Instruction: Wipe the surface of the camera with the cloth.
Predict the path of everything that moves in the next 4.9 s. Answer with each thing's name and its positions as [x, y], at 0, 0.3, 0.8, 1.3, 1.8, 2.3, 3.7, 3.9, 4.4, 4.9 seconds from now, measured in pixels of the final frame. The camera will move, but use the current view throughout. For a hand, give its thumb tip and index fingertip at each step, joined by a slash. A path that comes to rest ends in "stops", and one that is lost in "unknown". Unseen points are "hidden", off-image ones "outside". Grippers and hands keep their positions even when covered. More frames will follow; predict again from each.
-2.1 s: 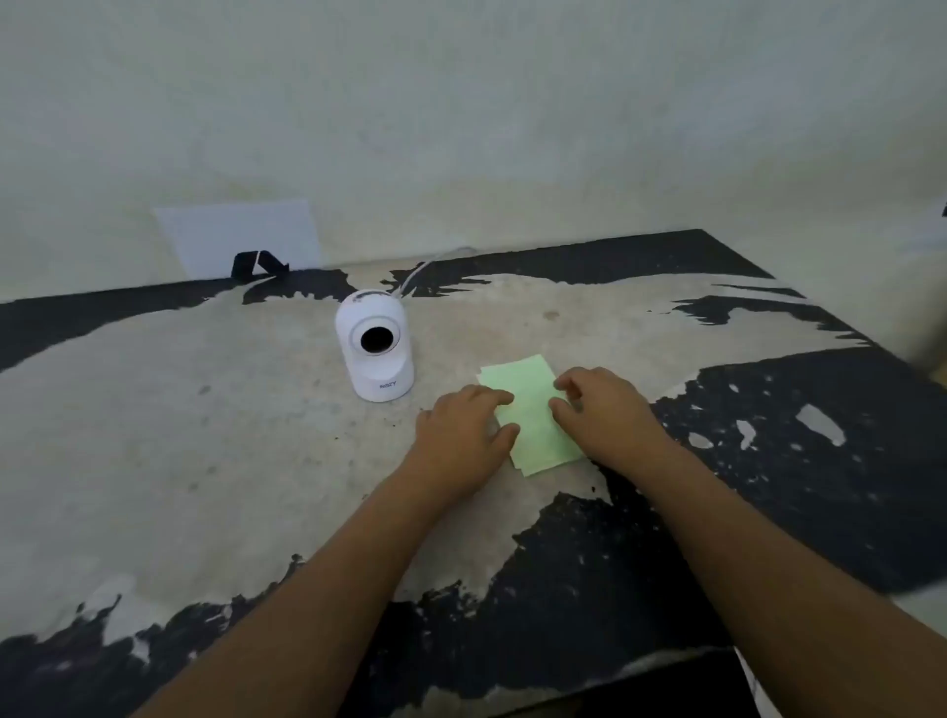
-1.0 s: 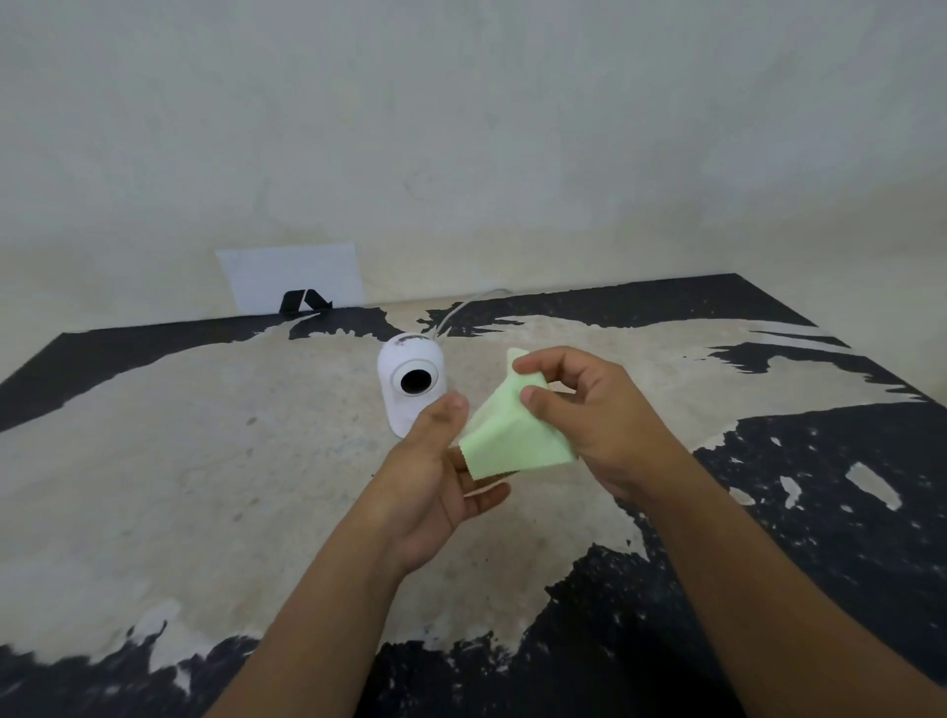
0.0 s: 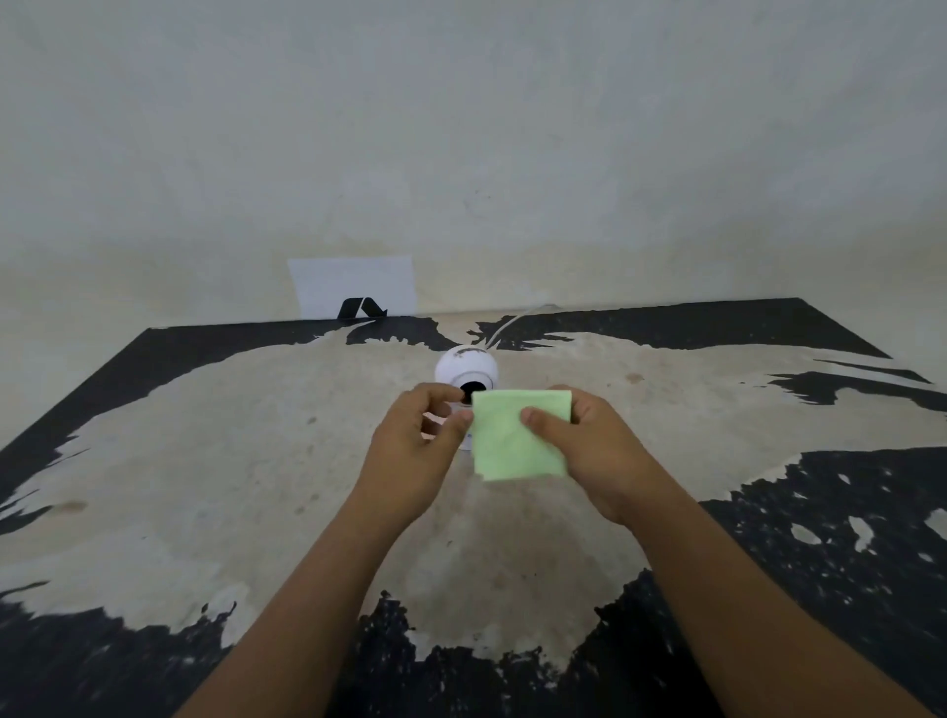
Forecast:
light green cloth: [519, 432] [529, 355] [473, 353] [483, 367] [451, 360] [482, 350] [457, 355] [468, 347] [457, 382] [446, 417]
left hand: [464, 416]/[454, 399] [482, 449]/[427, 382] [481, 429]/[441, 389] [475, 423]/[441, 384] [475, 427]/[440, 386] [459, 419]/[439, 400] [436, 343]/[457, 340] [454, 312]/[483, 343] [432, 382]/[463, 393] [452, 421]/[440, 420]
right hand: [529, 404]/[528, 397] [544, 348]/[532, 334] [469, 368]/[464, 337] [449, 386]/[480, 340] [416, 366]/[444, 341] [395, 399]/[423, 364] [498, 355]/[484, 343] [492, 354]/[483, 344] [494, 360]/[490, 344] [511, 349]/[487, 347]

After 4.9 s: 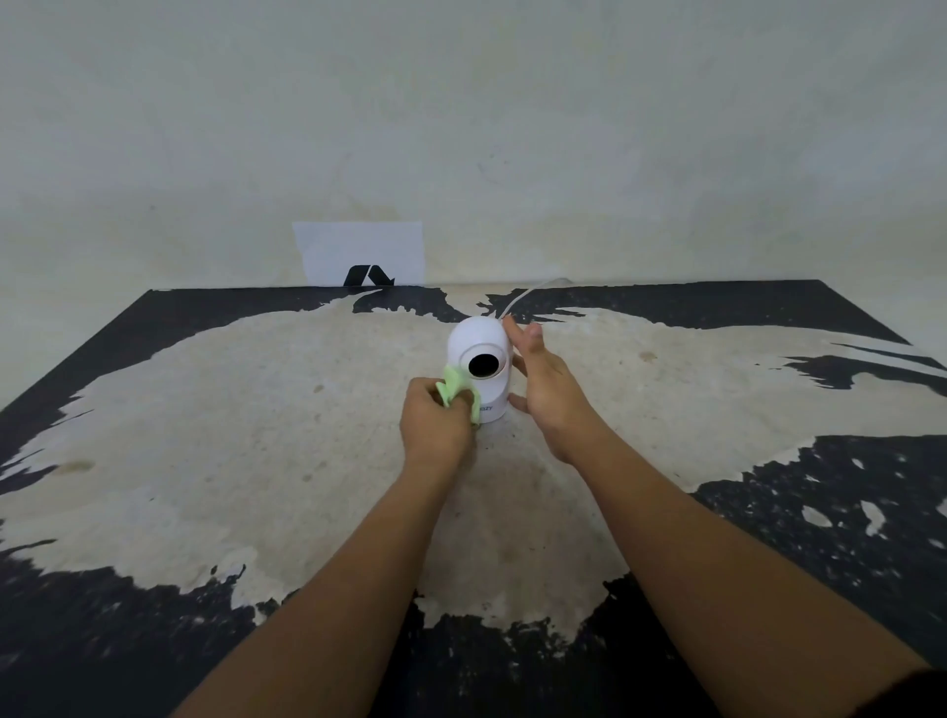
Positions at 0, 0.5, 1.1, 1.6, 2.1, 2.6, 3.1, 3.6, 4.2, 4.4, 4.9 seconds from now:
light green cloth: [457, 389] [482, 403] [535, 386] [521, 372] [485, 317] [512, 366] [482, 368] [488, 388] [470, 381] [497, 375] [463, 384]
left hand: [463, 393]/[451, 392] [488, 407]/[486, 415] [468, 388]/[476, 395] [492, 413]/[453, 360] [486, 405]/[451, 358] [488, 408]/[452, 359] [488, 406]/[455, 364] [491, 410]/[457, 365] [485, 406]/[458, 368] [491, 412]/[455, 364] [484, 407]/[457, 368]
right hand: [528, 321]/[502, 318] [525, 321]/[499, 319] [542, 392]/[536, 386] [514, 378]/[511, 386] [482, 344]/[480, 324] [505, 388]/[497, 397] [493, 374]/[490, 361] [502, 394]/[492, 379] [485, 397]/[478, 384] [509, 384]/[501, 375] [486, 398]/[476, 389]

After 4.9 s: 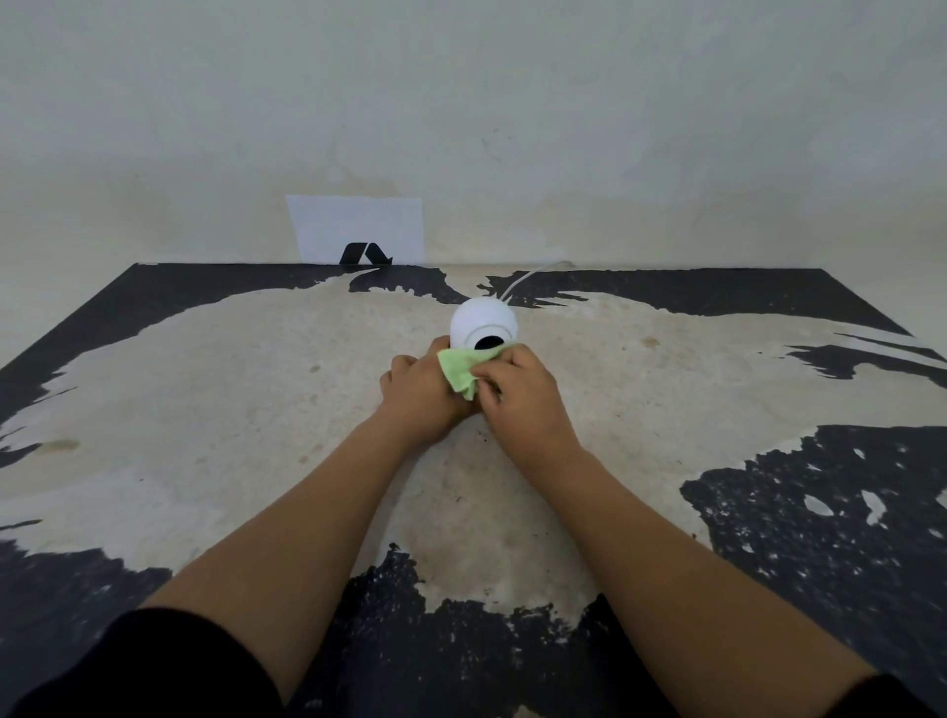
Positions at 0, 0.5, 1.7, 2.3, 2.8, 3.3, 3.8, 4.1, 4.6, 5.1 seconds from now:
light green cloth: [465, 367] [496, 397] [450, 375] [450, 321] [508, 302] [503, 302] [514, 366] [479, 380] [485, 399] [573, 404]
left hand: [485, 391]/[458, 351] [461, 379]/[451, 363] [451, 343]/[472, 362] [430, 272]/[478, 311] [488, 304]/[504, 303] [447, 328]/[470, 319] [459, 313]/[474, 305] [458, 314]/[469, 306] [447, 338]/[454, 335] [561, 383]/[561, 398]
right hand: [489, 382]/[477, 373] [496, 398]/[495, 397] [509, 360]/[500, 304] [508, 361]/[503, 304] [538, 301]/[531, 277] [503, 338]/[511, 308] [500, 381]/[504, 400] [493, 376]/[505, 376] [505, 390]/[510, 400] [592, 405]/[596, 417]

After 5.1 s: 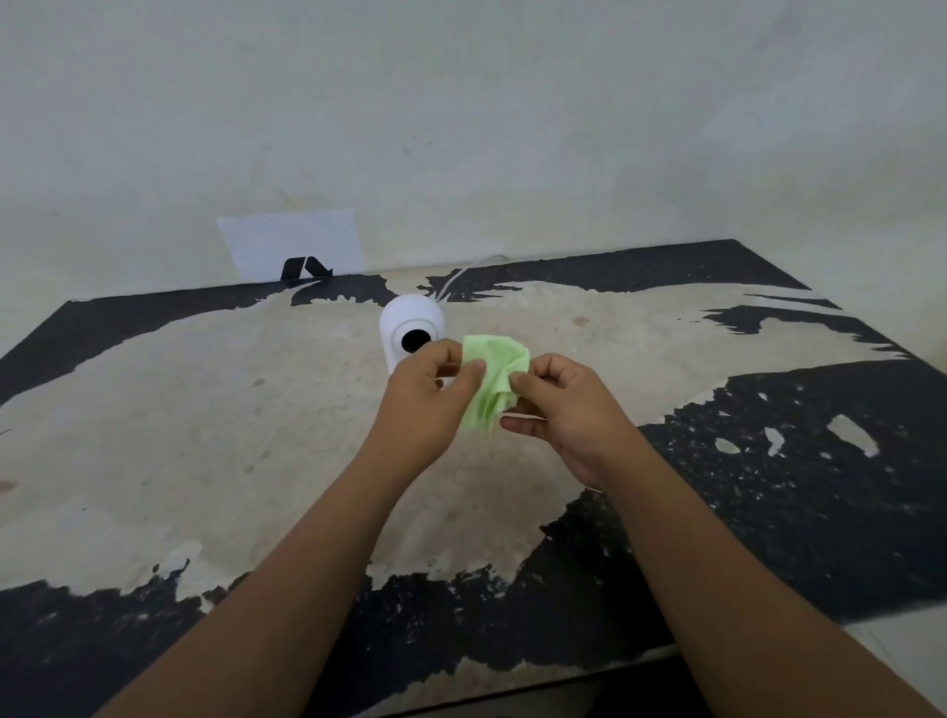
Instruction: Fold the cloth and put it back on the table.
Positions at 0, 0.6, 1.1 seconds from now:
light green cloth: [493, 379] [560, 405] [561, 414]
left hand: [479, 361]/[480, 374] [541, 344]/[543, 358] [549, 379]/[548, 367]
right hand: [512, 378]/[515, 388] [612, 426]/[603, 414] [581, 417]/[591, 409]

